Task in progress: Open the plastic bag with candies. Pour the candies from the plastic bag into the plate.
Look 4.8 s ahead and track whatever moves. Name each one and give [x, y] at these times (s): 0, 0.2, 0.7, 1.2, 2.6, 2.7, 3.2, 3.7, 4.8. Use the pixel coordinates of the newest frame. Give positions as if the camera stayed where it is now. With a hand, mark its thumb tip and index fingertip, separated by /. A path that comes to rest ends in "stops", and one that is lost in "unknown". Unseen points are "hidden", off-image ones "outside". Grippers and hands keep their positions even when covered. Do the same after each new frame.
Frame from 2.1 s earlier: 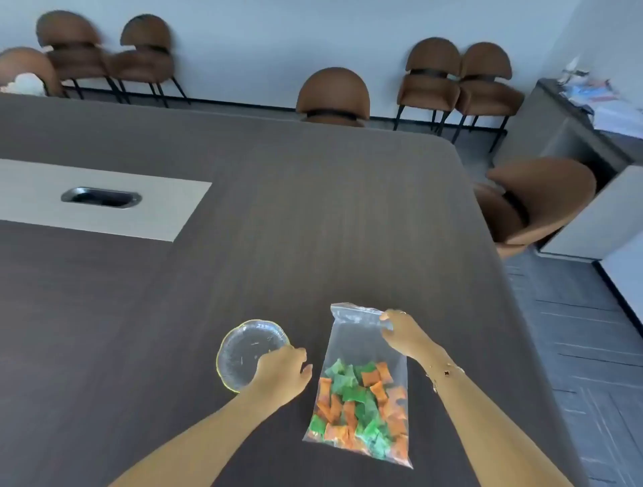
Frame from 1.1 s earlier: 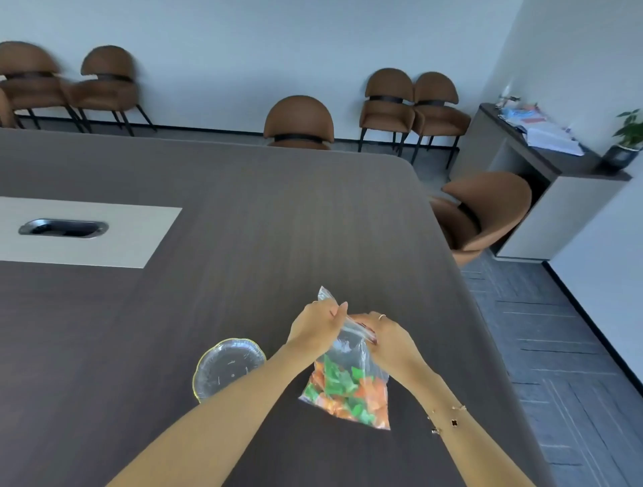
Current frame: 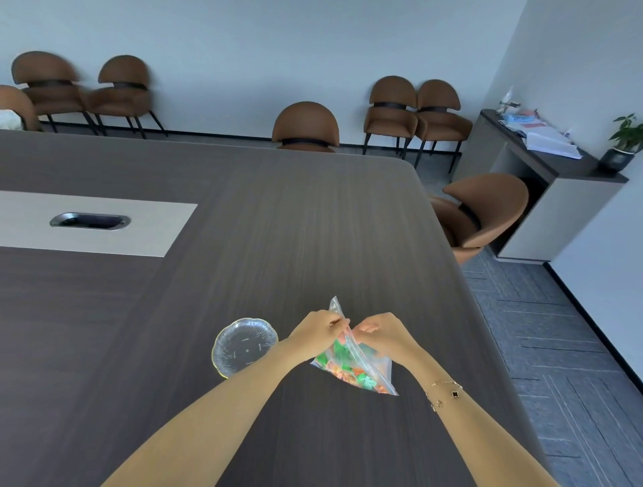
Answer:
clear plastic zip bag: [354, 359] [357, 362] [352, 364] [347, 357] [331, 348] [324, 347] [288, 324] [237, 360] [235, 359]
orange and green wrapped candies: [352, 370] [354, 369] [348, 369] [346, 365] [325, 377] [320, 377] [289, 374] [259, 394] [242, 363]
left hand: [345, 320]/[346, 338] [344, 324]/[345, 342] [334, 331]/[328, 346] [319, 333]/[308, 348] [293, 321]/[294, 342] [284, 317]/[288, 337] [264, 406]/[265, 325] [242, 405]/[240, 382] [222, 365]/[231, 351]
right hand: [349, 329]/[351, 337] [354, 332]/[353, 339] [347, 342]/[355, 335] [355, 351]/[368, 323] [352, 367]/[351, 370] [346, 363]/[340, 364] [305, 334]/[306, 347] [246, 362]/[251, 375] [232, 376]/[241, 369]

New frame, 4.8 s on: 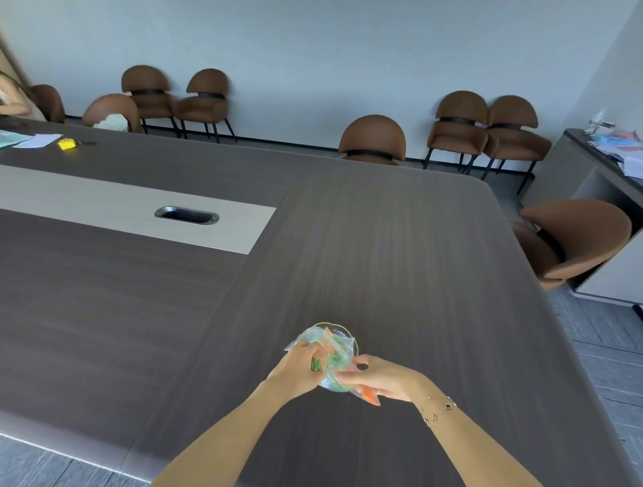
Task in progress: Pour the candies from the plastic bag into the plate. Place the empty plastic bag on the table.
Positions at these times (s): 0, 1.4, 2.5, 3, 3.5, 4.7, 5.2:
clear plastic zip bag: [334, 362] [336, 354] [332, 335] [332, 328] [335, 322] [261, 343] [248, 349]
orange and green wrapped candies: [338, 367] [329, 360] [326, 359] stops
left hand: [320, 365]/[325, 353] [301, 341]/[308, 337] [299, 340]/[295, 326] [312, 313]/[299, 309] [309, 291]/[298, 289] [209, 383]/[233, 356] [224, 404]/[226, 377]
right hand: [337, 378]/[341, 373] [374, 336]/[374, 343] [371, 309]/[364, 309] [370, 291]/[365, 297] [370, 276]/[365, 282] [284, 401]/[279, 395] [277, 413]/[269, 394]

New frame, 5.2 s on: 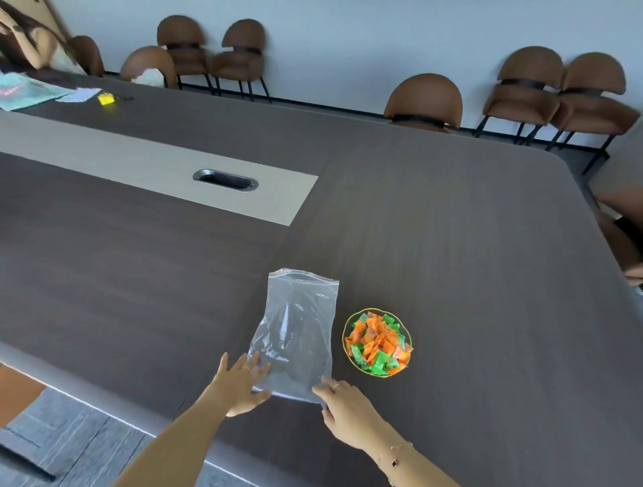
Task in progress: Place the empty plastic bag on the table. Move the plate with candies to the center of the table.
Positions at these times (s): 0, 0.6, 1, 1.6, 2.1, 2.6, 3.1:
gold-rimmed glass plate: [377, 342] [377, 342] [378, 343] [397, 335] [429, 270] [437, 231] [436, 228]
orange and green wrapped candies: [378, 343] [378, 343] [377, 344] [397, 336] [428, 271] [436, 232] [436, 229]
left hand: [268, 387]/[269, 357] [346, 332]/[349, 314] [349, 336]/[344, 321] [371, 327]/[368, 318] [399, 264]/[400, 255] [413, 225]/[414, 219] [411, 222]/[410, 215]
right hand: [325, 405]/[315, 382] [427, 357]/[423, 347] [407, 351]/[408, 346] [431, 345]/[427, 345] [460, 280]/[458, 282] [459, 239]/[458, 242] [458, 234]/[456, 237]

